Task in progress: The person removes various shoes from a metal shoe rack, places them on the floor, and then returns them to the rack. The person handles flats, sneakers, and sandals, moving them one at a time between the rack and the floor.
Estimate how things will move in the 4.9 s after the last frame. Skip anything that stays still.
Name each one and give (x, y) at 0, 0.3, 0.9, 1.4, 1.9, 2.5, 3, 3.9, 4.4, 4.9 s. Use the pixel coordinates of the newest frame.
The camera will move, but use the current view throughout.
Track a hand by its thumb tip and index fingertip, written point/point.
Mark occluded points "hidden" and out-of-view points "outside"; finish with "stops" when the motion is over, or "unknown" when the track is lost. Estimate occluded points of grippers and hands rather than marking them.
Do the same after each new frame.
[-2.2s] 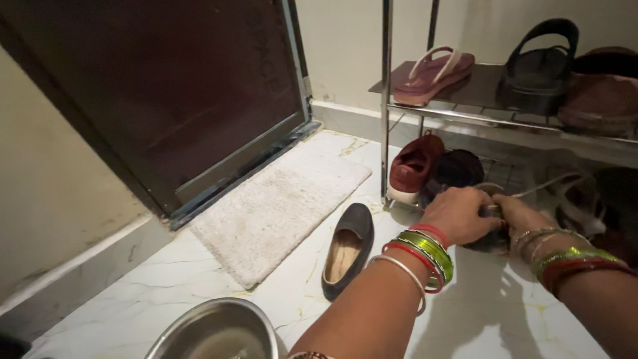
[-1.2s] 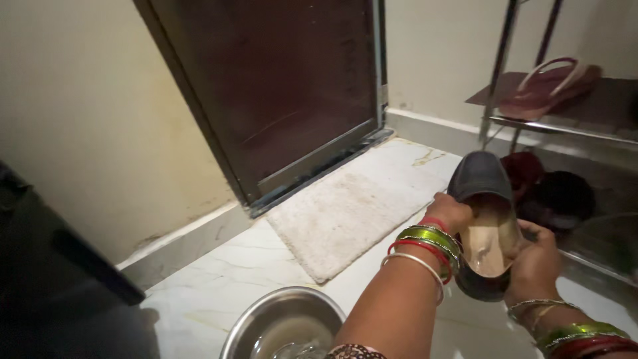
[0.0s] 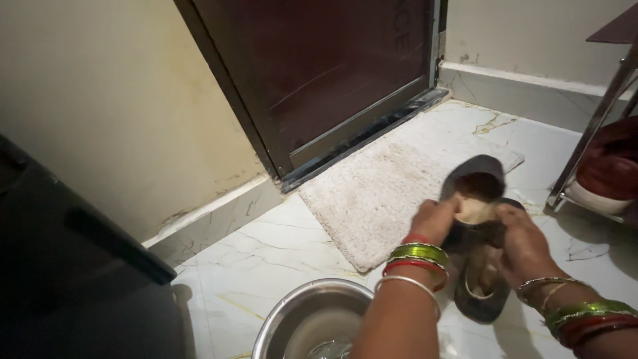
black loafer (left shoe): (472, 204) (430, 211) (437, 214) (454, 221) (460, 227) (463, 229) (468, 211) (466, 232) stops
black loafer (right shoe): (485, 271) (485, 271) (480, 217) (496, 217) (512, 224) (515, 236) (523, 241) stops
left hand: (461, 198)/(442, 208) (428, 207)/(406, 214) (421, 230)/(414, 226) (432, 237)/(432, 225) (438, 245)/(437, 223) (457, 255)/(434, 227) (499, 233)/(472, 201) outside/(635, 174) outside outside
right hand: (503, 214)/(498, 209) (464, 267)/(476, 244) (470, 272)/(476, 254) (484, 274)/(484, 256) (504, 288)/(502, 273) (514, 298)/(502, 278) (522, 264)/(517, 237) outside outside outside

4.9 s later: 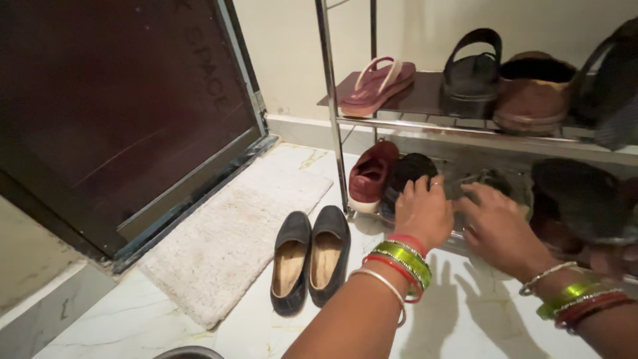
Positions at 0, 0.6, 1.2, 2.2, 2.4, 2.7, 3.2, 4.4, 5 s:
black loafer (right shoe): (328, 254) (328, 254) (328, 254) (328, 254) (328, 254) (328, 254) (328, 254) (328, 254) (315, 251)
grey lace-up sneaker: (491, 191) (491, 191) (491, 191) (460, 196) (455, 196) (442, 196) (394, 219) (362, 240) (376, 262)
left hand: (449, 205)/(439, 177) (478, 214)/(468, 185) (493, 239)/(481, 216) (461, 222)/(464, 178) (445, 217)/(454, 178) (429, 225)/(442, 184) (378, 211)/(373, 180) (319, 286)/(316, 251) (340, 282)/(341, 286)
right hand: (467, 231)/(456, 204) (492, 231)/(491, 204) (507, 248)/(506, 216) (482, 278)/(476, 263) (471, 258)/(470, 242) (458, 235)/(490, 196) (433, 234)/(429, 225) (391, 250)/(398, 241) (405, 270)/(412, 263)

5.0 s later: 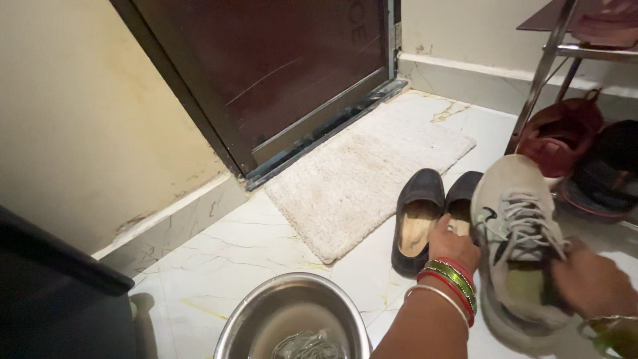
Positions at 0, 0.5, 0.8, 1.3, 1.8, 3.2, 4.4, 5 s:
grey lace-up sneaker: (518, 244) (519, 267) (504, 242) (421, 183) (408, 197) (370, 197) stops
left hand: (467, 254)/(463, 258) (466, 247)/(463, 253) (457, 235)/(460, 238) (393, 167)/(400, 178) (385, 197)/(380, 182) (448, 165)/(426, 138) outside outside
right hand: (555, 263)/(563, 258) (540, 285)/(566, 266) (538, 272)/(551, 243) (433, 197)/(453, 181) (425, 231)/(428, 207) (492, 198)/(498, 168) outside outside

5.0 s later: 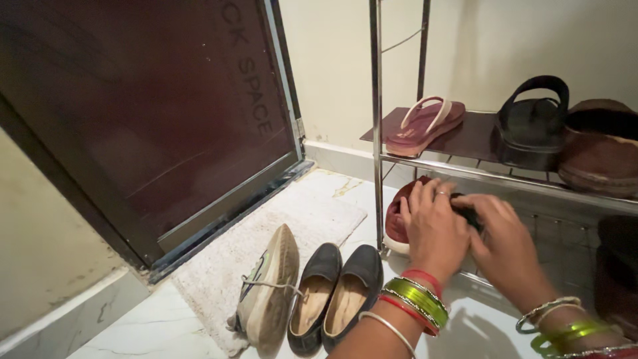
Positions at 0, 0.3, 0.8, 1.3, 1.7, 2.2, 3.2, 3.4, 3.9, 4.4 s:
maroon flip-flop with cream straps: (425, 127) (425, 127) (425, 127) (435, 122) (433, 125) (448, 147) (438, 182) (423, 202) (420, 304) (426, 355)
left hand: (457, 219)/(451, 186) (445, 200)/(442, 165) (437, 180)/(423, 135) (419, 152)/(418, 146) (420, 149)/(418, 149) (460, 179)/(457, 173) (419, 187)/(385, 147) (408, 219)/(376, 175) (405, 311)/(382, 273) outside/(391, 321)
right hand: (467, 229)/(460, 203) (458, 212)/(451, 181) (438, 180)/(432, 146) (445, 194)/(440, 157) (446, 180)/(447, 149) (461, 154)/(466, 157) (461, 214)/(467, 175) (440, 229)/(453, 198) (435, 315)/(448, 287) (439, 353)/(452, 333)

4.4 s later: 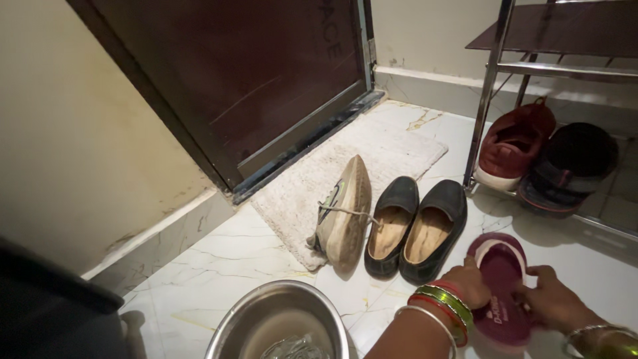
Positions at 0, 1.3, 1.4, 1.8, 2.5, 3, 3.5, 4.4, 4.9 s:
maroon flip-flop with cream straps: (500, 289) (482, 256) (484, 253) (488, 271) stops
left hand: (486, 294)/(463, 254) (488, 274)/(478, 237) (487, 266)/(486, 233) (516, 204)/(522, 172) outside outside outside outside outside
right hand: (513, 289)/(529, 273) (505, 320)/(486, 271) (499, 304)/(484, 257) (554, 231)/(535, 183) outside outside outside outside outside

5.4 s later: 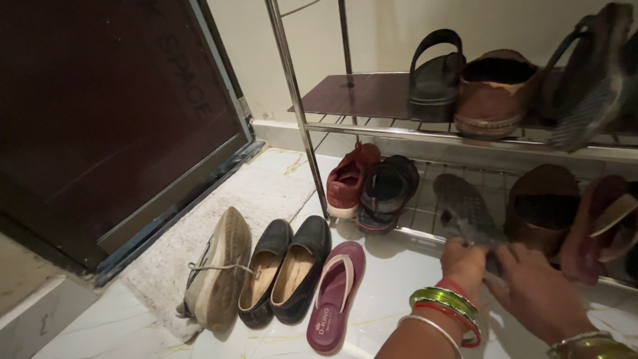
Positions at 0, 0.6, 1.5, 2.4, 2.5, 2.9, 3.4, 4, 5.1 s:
dark grey sandal: (467, 214) (470, 206) (440, 203) stops
maroon flip-flop with cream straps: (599, 227) (599, 227) (599, 227) (593, 220) (591, 220) (596, 219) (583, 219) (544, 210) (393, 270)
left hand: (487, 245)/(473, 239) (468, 249)/(453, 232) (472, 247)/(456, 219) (542, 247)/(514, 215) (543, 246)/(516, 217) (546, 247)/(522, 218) (572, 235)/(550, 206) (542, 211)/(518, 193) (382, 255)/(367, 242)
right hand: (491, 282)/(497, 254) (501, 237)/(494, 236) (479, 243)/(471, 239) (584, 242)/(583, 217) (578, 247)/(585, 219) (553, 246)/(560, 241) (552, 231)/(546, 234) (507, 243)/(528, 220) (388, 252)/(406, 224)

